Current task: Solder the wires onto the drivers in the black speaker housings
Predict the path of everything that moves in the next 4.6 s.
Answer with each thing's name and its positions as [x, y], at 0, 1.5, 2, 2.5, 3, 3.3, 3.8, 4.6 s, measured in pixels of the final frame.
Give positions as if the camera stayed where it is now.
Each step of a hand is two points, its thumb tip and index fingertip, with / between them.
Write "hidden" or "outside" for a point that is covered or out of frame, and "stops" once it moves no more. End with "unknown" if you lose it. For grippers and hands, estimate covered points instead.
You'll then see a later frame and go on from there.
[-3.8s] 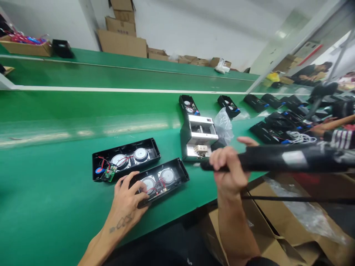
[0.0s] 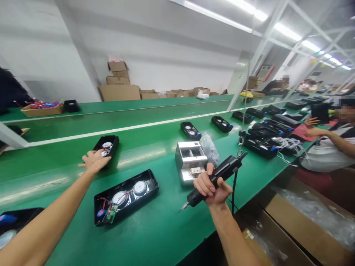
black electric screwdriver: [216, 180] [201, 166] stops
black speaker housing with two drivers: [105, 150] [100, 160] stops
black speaker housing with two drivers: [126, 197] [131, 197] [140, 218] [145, 216] [141, 204] [138, 206] stops
left hand: [126, 150]/[125, 149] [120, 221]/[113, 195] [129, 246]/[127, 218] [131, 241]/[131, 238] [131, 225]/[127, 221] [130, 221]/[126, 215] [132, 218]/[123, 216] [132, 221]/[125, 217]
right hand: [220, 177]/[211, 175] [118, 224]/[108, 223] [147, 221]/[133, 230] [150, 232]/[142, 238] [136, 220]/[133, 214] [135, 219]/[136, 211] [134, 218]/[137, 207] [133, 221]/[135, 212]

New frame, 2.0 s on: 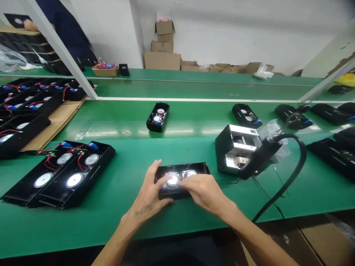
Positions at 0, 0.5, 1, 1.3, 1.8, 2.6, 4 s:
black electric screwdriver: [261, 157] [261, 157] [261, 157] [261, 157] [261, 157] [261, 157] [310, 155]
black speaker housing with two drivers: [182, 180] [184, 181] [183, 170] [180, 171] [180, 170] [182, 172] [194, 180]
left hand: [169, 196]/[171, 177] [169, 193]/[170, 191] [173, 182]/[169, 178] [174, 179]/[169, 173] [174, 178]/[166, 173] [175, 180]/[168, 174] [181, 189]/[182, 190]
right hand: [188, 186]/[176, 187] [188, 194]/[180, 196] [177, 181]/[174, 175] [177, 179]/[177, 173] [176, 179]/[179, 171] [175, 180]/[176, 174] [277, 145]/[288, 143]

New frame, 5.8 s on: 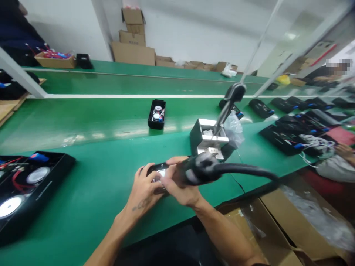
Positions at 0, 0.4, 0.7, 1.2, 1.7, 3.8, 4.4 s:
black electric screwdriver: [191, 171] [248, 139] [260, 152] [228, 161] [214, 175] [226, 148] [226, 148]
black speaker housing with two drivers: [166, 176] [169, 176] [167, 176] [165, 177] [164, 176] [134, 119] [134, 119]
black speaker housing with two drivers: [30, 191] [30, 191] [30, 191] [30, 191] [30, 191] [32, 206] [140, 185]
left hand: [161, 188]/[165, 183] [170, 192]/[170, 183] [177, 187]/[171, 187] [177, 187]/[172, 187] [177, 187]/[171, 191] [112, 199]/[110, 182] [94, 203]/[101, 196]
right hand: [175, 171]/[181, 159] [226, 135]/[232, 133] [224, 151]/[233, 142] [198, 164]/[204, 153] [181, 176]/[188, 168] unknown

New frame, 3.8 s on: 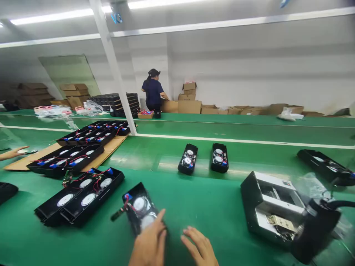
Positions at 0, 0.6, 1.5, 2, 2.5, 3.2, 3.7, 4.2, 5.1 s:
black electric screwdriver: [315, 231] [315, 231] [315, 231] [315, 231] [315, 231] [315, 231] [315, 231] [315, 231] [350, 220]
black speaker housing with two drivers: [143, 212] [198, 229] [206, 228] [208, 230] [207, 222] [204, 224] [204, 223] [210, 230] [233, 232]
left hand: [161, 232]/[163, 213] [152, 228]/[158, 223] [185, 249]/[192, 224] [188, 245]/[195, 237] [196, 236]/[190, 226] [197, 231]/[189, 217] [197, 231]/[188, 219] [191, 245]/[192, 241] [206, 243]/[205, 243]

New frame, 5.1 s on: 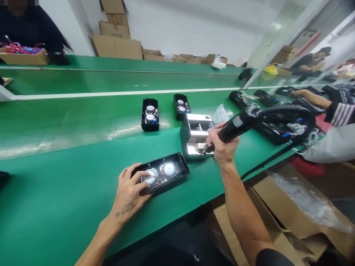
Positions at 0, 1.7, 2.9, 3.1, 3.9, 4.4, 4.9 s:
black electric screwdriver: [233, 129] [158, 181] [248, 133] [233, 127] [195, 157] [184, 175] [233, 146]
black speaker housing with two drivers: [161, 174] [154, 176] [150, 181] [149, 181] [147, 180] [147, 180] [145, 167]
left hand: [151, 187]/[149, 188] [150, 189]/[153, 184] [163, 188]/[160, 185] [164, 188]/[159, 186] [165, 188]/[159, 188] [160, 187]/[159, 193] [154, 160]/[150, 163]
right hand: [208, 130]/[215, 128] [136, 193]/[142, 176] [220, 130]/[230, 127] [207, 132]/[216, 127] [168, 167]/[175, 157] [156, 181]/[160, 172] [213, 142]/[225, 136]

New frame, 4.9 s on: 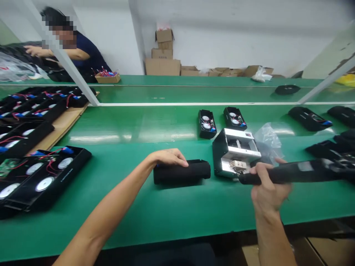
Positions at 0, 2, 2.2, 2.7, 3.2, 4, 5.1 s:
black electric screwdriver: [288, 173] [258, 165] stops
black speaker housing with two drivers: [182, 172] [166, 121] stops
black speaker housing with two drivers: [53, 177] [121, 197] [168, 193] [187, 186] [186, 185] [183, 178] [185, 177]
left hand: [189, 168]/[184, 170] [155, 191]/[158, 172] [166, 192]/[176, 183] [162, 200]/[161, 187] [176, 202]/[185, 186] [176, 185]/[177, 169] [177, 184]/[176, 170]
right hand: [257, 164]/[274, 160] [167, 211]/[164, 200] [187, 198]/[183, 199] [187, 185]/[186, 181] [191, 196]/[183, 199] [181, 186]/[178, 178] [181, 185]/[177, 177]

